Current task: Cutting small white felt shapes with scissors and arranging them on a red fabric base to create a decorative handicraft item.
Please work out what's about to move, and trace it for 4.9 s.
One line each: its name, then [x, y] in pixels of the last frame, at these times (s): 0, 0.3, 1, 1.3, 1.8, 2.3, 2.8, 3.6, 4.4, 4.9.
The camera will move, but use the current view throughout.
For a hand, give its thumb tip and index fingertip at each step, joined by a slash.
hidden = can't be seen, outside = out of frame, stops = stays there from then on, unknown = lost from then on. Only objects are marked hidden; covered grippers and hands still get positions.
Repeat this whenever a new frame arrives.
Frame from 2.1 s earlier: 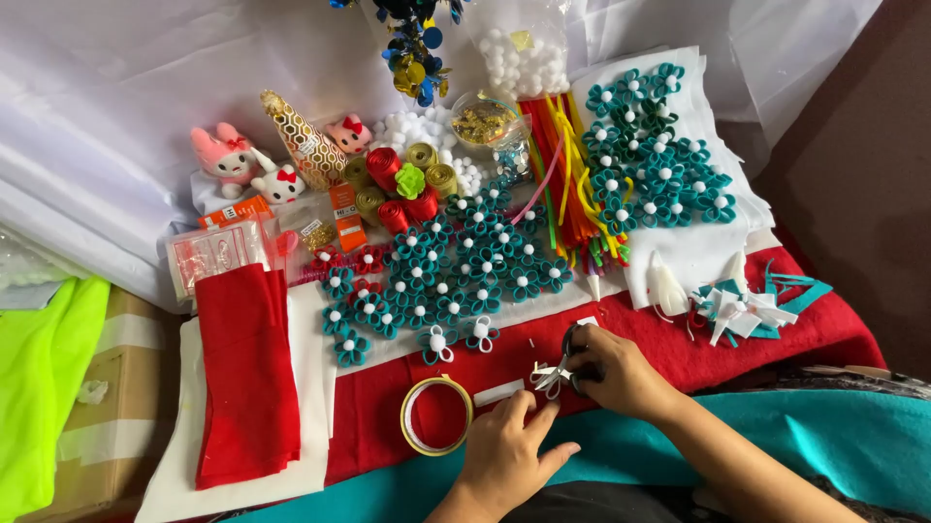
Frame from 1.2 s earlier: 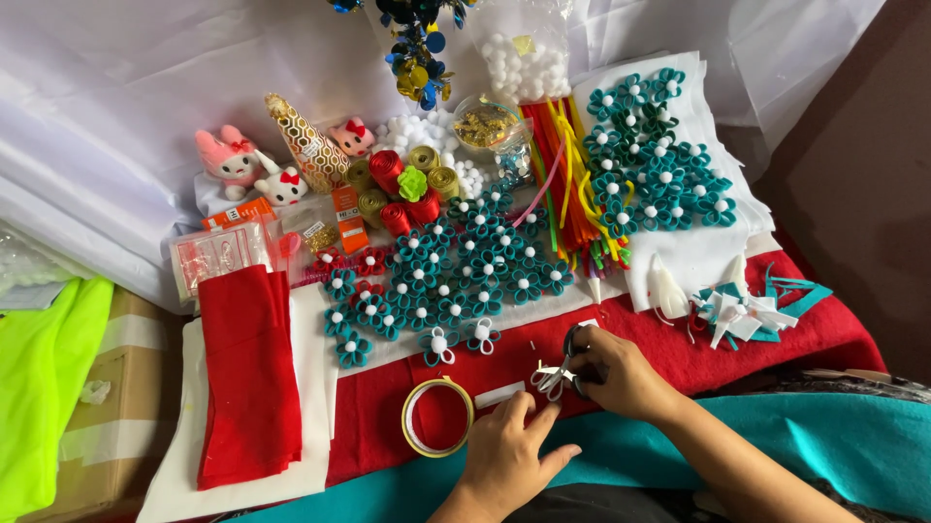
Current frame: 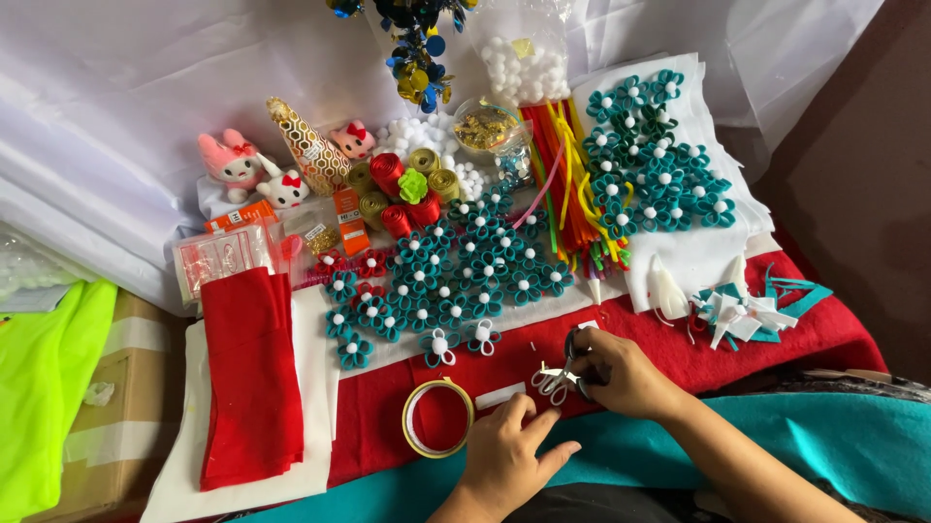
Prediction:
black-handled scissors: [569, 370] [570, 369] [675, 289] [745, 274] [740, 273] [731, 274] [724, 275] [567, 374] stops
folded white felt petal loop: [559, 392] [560, 392] [635, 294] [708, 262] [698, 265] [691, 266] [683, 269] [553, 396] stops
left hand: [579, 446]/[554, 417] [576, 444]/[547, 419] [551, 432]/[529, 445] [560, 442]/[533, 450] [559, 434]/[544, 386] [564, 437]/[548, 383] [570, 439]/[546, 375] [547, 412]/[535, 407] [548, 407]/[543, 388] [546, 404]/[540, 383]
right hand: [587, 385]/[576, 358] [588, 385]/[577, 357] [641, 307]/[657, 285] [701, 277]/[724, 276] [694, 280]/[719, 272] [689, 281]/[708, 267] [682, 285]/[698, 268] [581, 388]/[572, 363] stops

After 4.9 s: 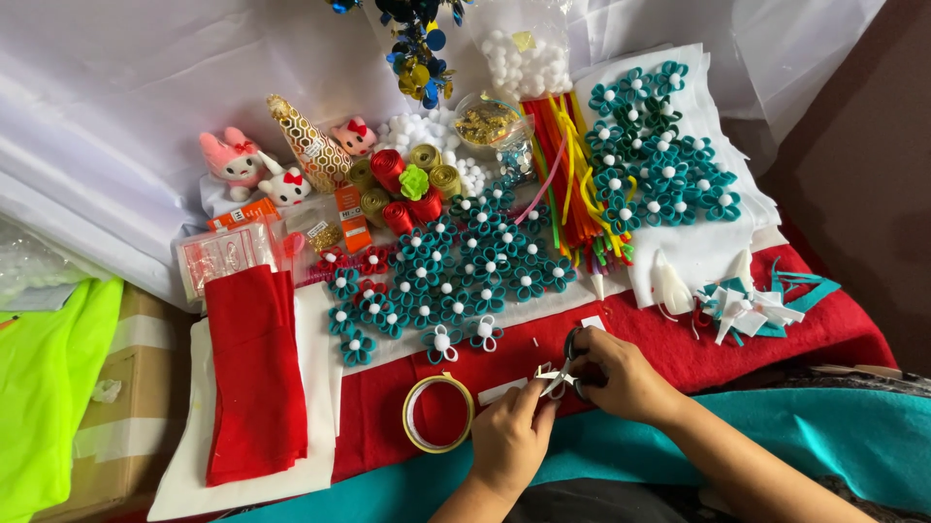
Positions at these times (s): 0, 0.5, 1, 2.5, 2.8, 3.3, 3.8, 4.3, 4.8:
black-handled scissors: [569, 370] [569, 369] [569, 370] [617, 342] [602, 361] [603, 383] [592, 392] [590, 396] [594, 423]
folded white felt petal loop: [557, 389] [557, 387] [557, 387] [571, 358] [553, 369] [552, 377] [553, 391] [552, 383] [544, 367]
left hand: [550, 402]/[543, 381] [547, 399]/[553, 402] [553, 400]/[548, 404] [566, 401]/[549, 376] [551, 370]/[557, 369] [555, 381]/[543, 363] [551, 382]/[551, 372] [551, 380]/[551, 369] [551, 383]/[531, 360]
right hand: [583, 387]/[574, 359] [584, 386]/[577, 360] [586, 386]/[575, 358] [584, 364]/[597, 331] [566, 387]/[584, 352] [567, 401]/[587, 379] [562, 413]/[574, 387] [562, 417]/[574, 391] [573, 445]/[575, 418]

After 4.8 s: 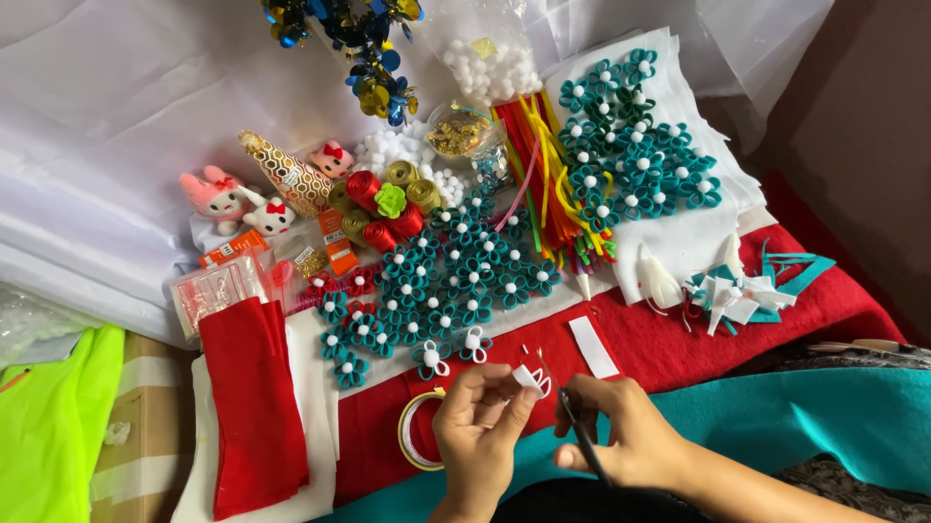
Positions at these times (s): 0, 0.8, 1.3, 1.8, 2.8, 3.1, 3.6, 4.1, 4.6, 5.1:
black-handled scissors: [579, 431] [571, 425] [568, 419] [572, 420] [579, 415] stops
folded white felt petal loop: [525, 378] [532, 381] [529, 377] [529, 377] [535, 376] [550, 387] [541, 380] [550, 384] stops
left hand: [533, 394]/[512, 372] [538, 394]/[492, 359] [536, 390]/[491, 350] [529, 383]/[488, 343] [535, 384]/[490, 339] [549, 394]/[500, 345] [541, 387]/[492, 339] [546, 391]/[500, 344] [545, 386]/[499, 341] [537, 387]/[492, 338]
right hand: [555, 458]/[563, 426] [544, 479]/[578, 426] [548, 470]/[596, 433] [547, 467]/[600, 432] [554, 461]/[608, 427] [565, 474]/[611, 428] [561, 478]/[611, 428] [561, 473]/[612, 421] [557, 461]/[613, 422] [561, 471]/[613, 426]

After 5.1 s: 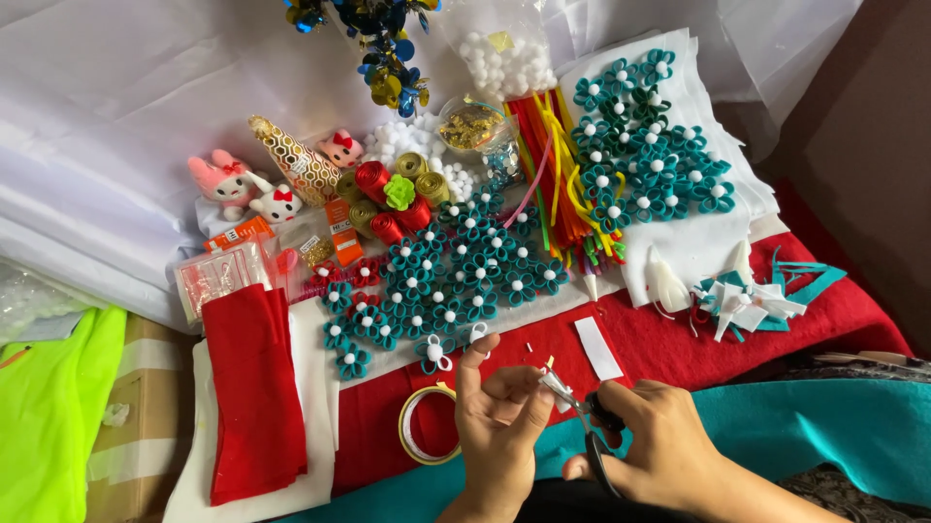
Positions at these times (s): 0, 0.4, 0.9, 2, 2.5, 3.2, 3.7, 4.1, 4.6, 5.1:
black-handled scissors: [589, 417] [586, 417] [592, 409] [649, 370] [640, 344] [611, 349] [611, 356] stops
folded white felt petal loop: [556, 388] [559, 392] [562, 382] [560, 358] [524, 361] [481, 381] [482, 379] [480, 389] [478, 392] [500, 400]
left hand: [545, 389]/[501, 337] [550, 395]/[505, 344] [556, 384]/[508, 335] [551, 356]/[513, 311] [521, 361]/[514, 361] [476, 383]/[479, 380] [480, 385]/[480, 382] [477, 392]/[477, 394] [477, 394]/[477, 387] [498, 401]/[502, 386]
right hand: [566, 474]/[619, 431] [565, 471]/[619, 433] [567, 459]/[628, 426] [620, 381]/[672, 378] [666, 366]/[681, 358] [647, 371]/[663, 351] [598, 347]/[597, 338] [573, 349]/[570, 353] [563, 348]/[565, 352] [536, 347]/[539, 355]

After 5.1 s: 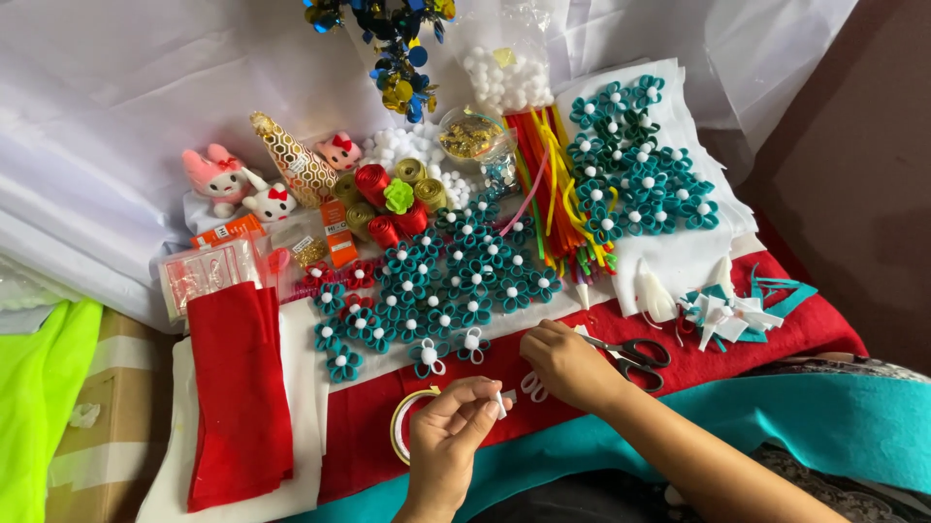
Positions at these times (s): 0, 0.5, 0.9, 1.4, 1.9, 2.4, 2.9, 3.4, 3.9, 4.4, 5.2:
folded white felt petal loop: [498, 404] [499, 395] [498, 393] [506, 396] [509, 387] [532, 390] [539, 394] [553, 397] [556, 401] [563, 402] [557, 413]
left hand: [496, 404]/[500, 390] [491, 394]/[495, 384] [497, 401]/[499, 390] [503, 405]/[507, 396] [509, 397]/[507, 386] [540, 396]/[530, 380] [548, 401]/[533, 388] [555, 407]/[529, 385] [555, 410]/[525, 384] [561, 413]/[531, 382] [571, 419]/[545, 371]
right hand: [529, 354]/[532, 362] [730, 283]/[718, 278] [630, 302]/[616, 297] [580, 326]/[581, 325] [582, 322]/[581, 324] [564, 397]/[561, 395] [563, 398]/[564, 394] [582, 400]/[581, 401] [586, 405]/[584, 403] [584, 411]/[583, 409] [581, 407]/[589, 394]

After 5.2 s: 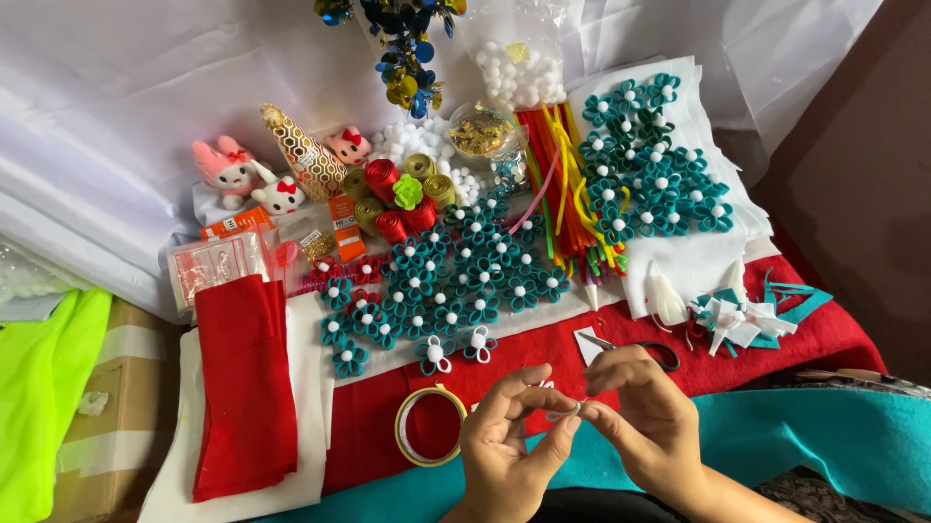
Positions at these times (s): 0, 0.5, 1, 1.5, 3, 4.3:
left hand: [578, 419]/[552, 369] [570, 415]/[536, 364] [567, 430]/[524, 367] [547, 416]/[530, 377] [548, 426]/[525, 409] [537, 423]/[524, 407]
right hand: [588, 407]/[597, 393] [583, 411]/[582, 403] [574, 422]/[568, 417] [568, 407]/[563, 381] [568, 396]/[564, 402] [569, 396]/[564, 390]

